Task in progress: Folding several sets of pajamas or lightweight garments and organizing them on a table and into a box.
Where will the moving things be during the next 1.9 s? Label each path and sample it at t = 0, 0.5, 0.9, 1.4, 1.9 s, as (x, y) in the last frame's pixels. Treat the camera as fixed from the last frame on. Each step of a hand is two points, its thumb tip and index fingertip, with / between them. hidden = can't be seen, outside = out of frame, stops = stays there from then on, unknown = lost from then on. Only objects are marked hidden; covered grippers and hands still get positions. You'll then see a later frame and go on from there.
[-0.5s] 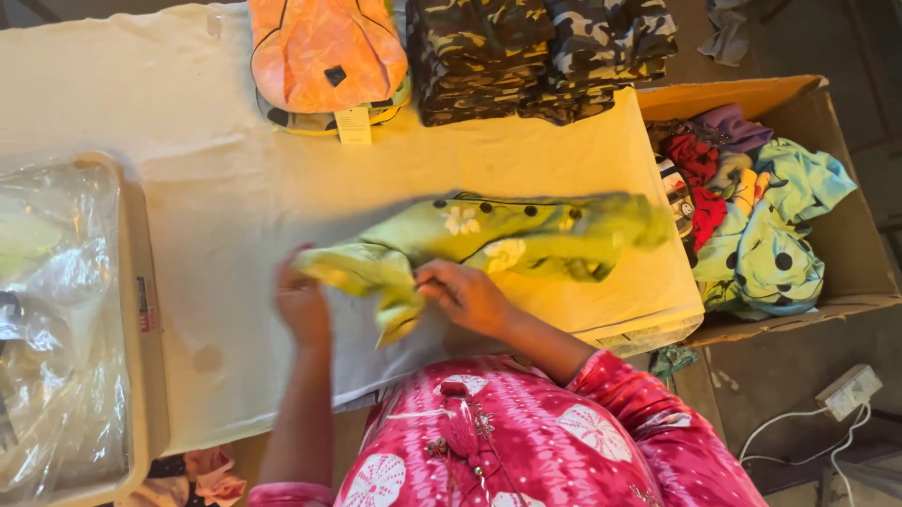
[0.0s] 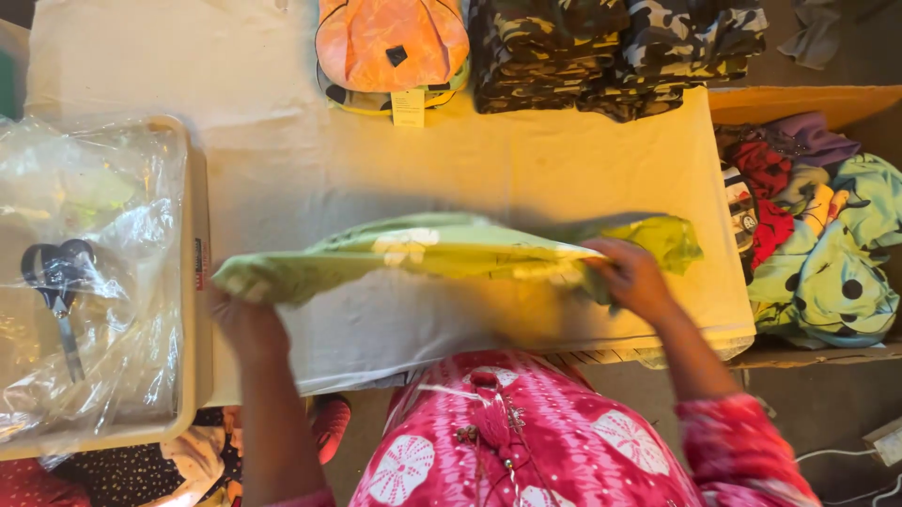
green floral pajama shirt: (451, 253) (437, 187) (453, 194) (455, 201) (459, 222)
left hand: (254, 283)/(238, 269) (225, 99)/(191, 60) (473, 322)/(483, 251) (374, 298)/(376, 285) (339, 349)/(347, 344)
right hand: (594, 260)/(586, 245) (635, 103)/(630, 88) (579, 269)/(592, 240) (616, 271)/(598, 255) (643, 255)/(640, 248)

